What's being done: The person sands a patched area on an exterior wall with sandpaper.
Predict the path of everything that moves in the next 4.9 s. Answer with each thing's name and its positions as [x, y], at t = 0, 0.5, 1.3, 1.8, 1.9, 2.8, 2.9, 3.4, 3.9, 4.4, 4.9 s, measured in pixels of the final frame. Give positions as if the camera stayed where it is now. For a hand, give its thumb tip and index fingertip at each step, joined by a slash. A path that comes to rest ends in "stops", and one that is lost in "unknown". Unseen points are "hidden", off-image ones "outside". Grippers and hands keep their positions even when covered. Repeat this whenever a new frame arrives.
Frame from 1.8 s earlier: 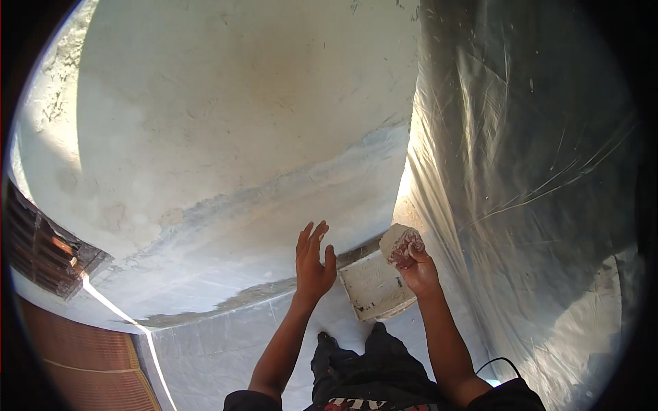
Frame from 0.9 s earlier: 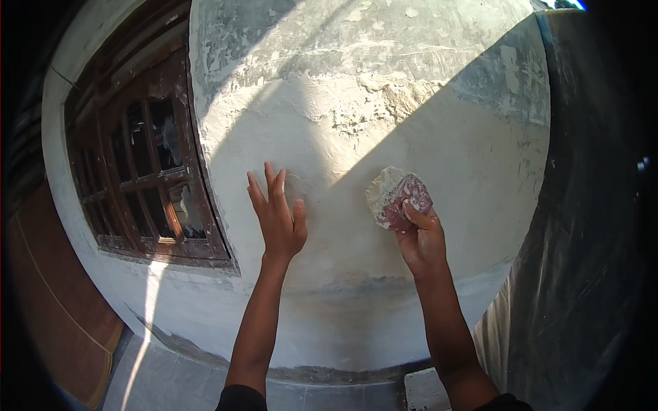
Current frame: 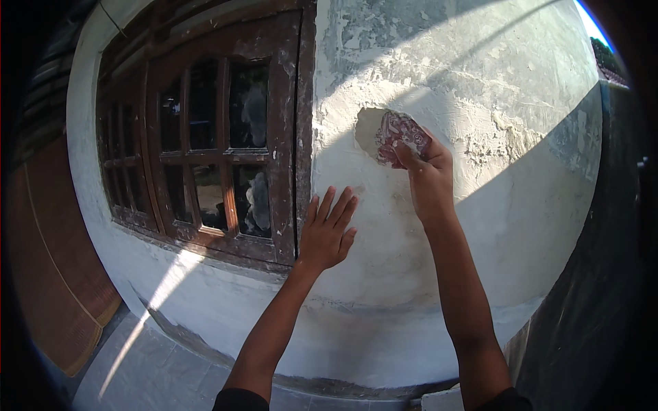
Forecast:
red plaster-smeared scraper pad: [392, 138] [343, 124] [372, 128] [375, 147] [371, 145] [369, 168] [368, 175] [351, 178] [344, 181] [341, 185] [355, 164]
left hand: [353, 230]/[354, 199] [364, 245]/[358, 210] stops
right hand: [393, 147]/[390, 128] [359, 130]/[329, 121] [384, 137]/[356, 126] [381, 158]/[361, 147] [379, 158]/[360, 146] [372, 185]/[354, 163] [373, 192]/[353, 167] [351, 200]/[338, 170] [342, 201]/[333, 170] [342, 203]/[327, 174] [358, 184]/[343, 156]

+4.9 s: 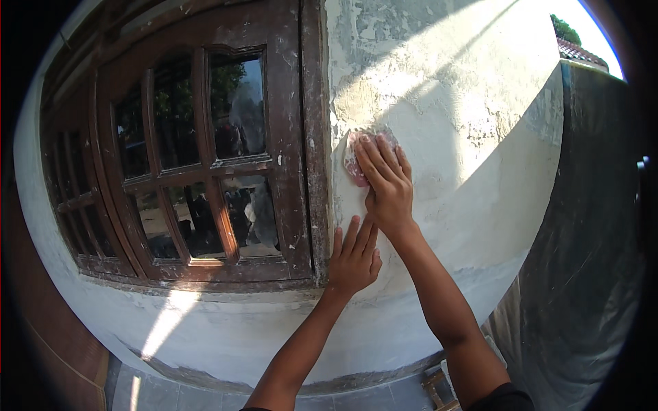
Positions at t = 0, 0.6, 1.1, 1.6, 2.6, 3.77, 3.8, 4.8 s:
red plaster-smeared scraper pad: [370, 155] [370, 161] [405, 140] [369, 130] [376, 115] [491, 399] [491, 397] [480, 388]
left hand: [374, 252]/[373, 223] [373, 254]/[374, 226] [373, 254]/[373, 225] [373, 254]/[374, 226] [369, 263]/[372, 236] [445, 404]/[439, 393] [443, 403]/[436, 393] [440, 390]/[442, 395]
right hand: [374, 176]/[358, 148] [372, 180]/[358, 152] [414, 150]/[406, 135] [377, 148]/[358, 123] [381, 135]/[365, 104] [490, 400]/[488, 399] [490, 397]/[489, 397] [484, 393]/[478, 386]

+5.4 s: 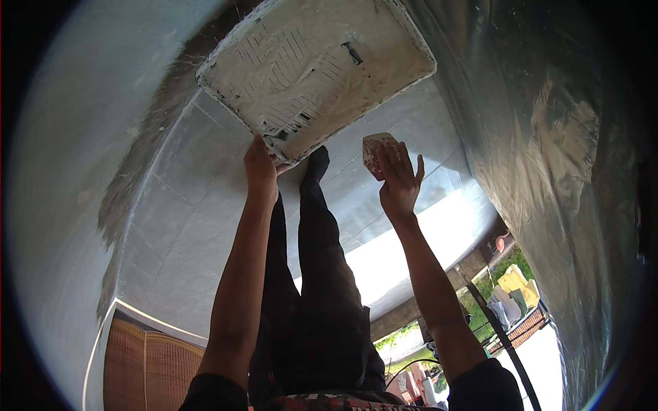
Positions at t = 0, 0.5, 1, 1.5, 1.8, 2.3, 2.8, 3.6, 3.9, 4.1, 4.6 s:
red plaster-smeared scraper pad: [380, 155] [364, 144] [371, 90] [358, 98] [351, 99] [356, 98] [360, 90] [325, 102] [329, 102] [336, 103] [333, 82]
right hand: [391, 171]/[378, 147] [376, 160]/[360, 139] [389, 92]/[369, 79] [370, 91]/[348, 92] [362, 94]/[345, 92] [362, 91]/[349, 89] [366, 86]/[355, 80] [334, 95]/[321, 91] [348, 101]/[324, 99] [353, 99]/[330, 95] [344, 74]/[332, 69]

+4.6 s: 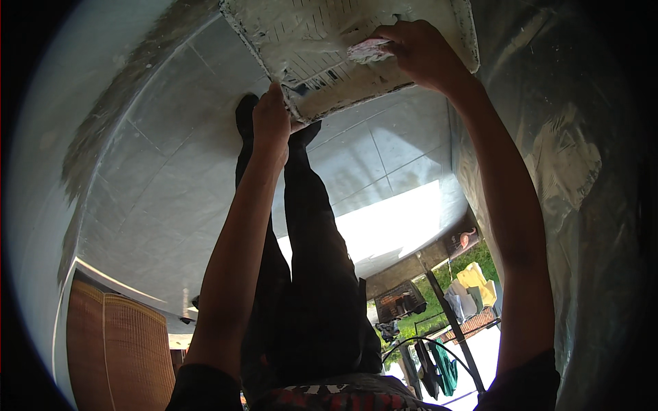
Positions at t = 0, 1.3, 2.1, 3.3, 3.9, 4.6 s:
red plaster-smeared scraper pad: [370, 49] [468, 105] hidden hidden hidden hidden
left hand: [277, 82]/[293, 86] [275, 90]/[241, 71] unknown
right hand: [385, 46]/[373, 37] [487, 125]/[474, 81] unknown

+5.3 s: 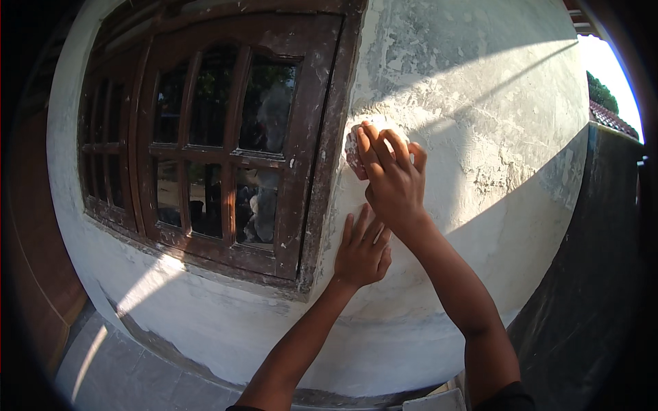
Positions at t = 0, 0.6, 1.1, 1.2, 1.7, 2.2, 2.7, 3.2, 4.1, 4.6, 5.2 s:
red plaster-smeared scraper pad: [372, 148] [376, 132] [367, 173] [370, 133] [376, 162] [387, 199] [390, 220] [367, 198] [384, 134] [390, 226] [363, 212]
left hand: [386, 248]/[389, 220] [376, 267]/[382, 240] [374, 267]/[379, 242] [376, 266]/[382, 241] [374, 266]/[379, 241] [371, 265]/[376, 239] [370, 267]/[374, 240] [370, 266]/[372, 242] [375, 266]/[379, 240] [370, 270]/[375, 248] [365, 268]/[368, 247]
right hand: [379, 166]/[363, 132] [374, 154]/[367, 117] [370, 196]/[361, 162] [373, 158]/[364, 118] [380, 185]/[369, 154] [378, 220]/[379, 196] [387, 235]/[382, 213] [357, 217]/[356, 190] [389, 157]/[376, 123] [388, 242]/[379, 216] [357, 230]/[356, 205]

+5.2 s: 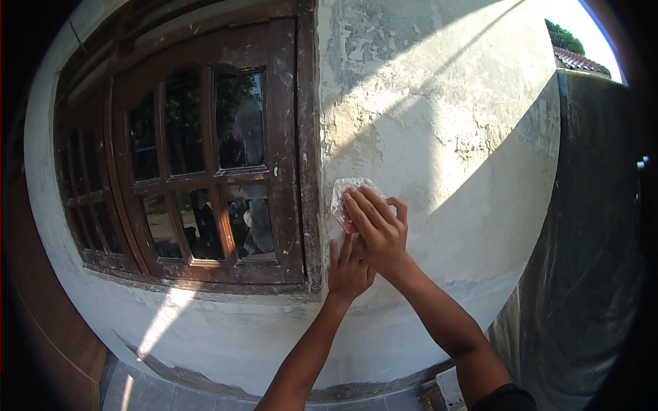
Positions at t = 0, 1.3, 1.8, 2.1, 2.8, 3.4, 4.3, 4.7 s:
red plaster-smeared scraper pad: [356, 203] [375, 142] [378, 211] [357, 118] [349, 177] [369, 163] [363, 129] [371, 202]
left hand: [369, 256]/[368, 235] [369, 263]/[374, 240] [367, 265]/[373, 242] [370, 266]/[376, 243] [369, 267]/[374, 245] stops
right hand: [354, 221]/[347, 198] [383, 161]/[369, 135] [384, 224]/[374, 204] [363, 139]/[349, 109] [348, 194]/[336, 175] [377, 183]/[361, 159] [373, 146]/[358, 123] [374, 219]/[362, 199]

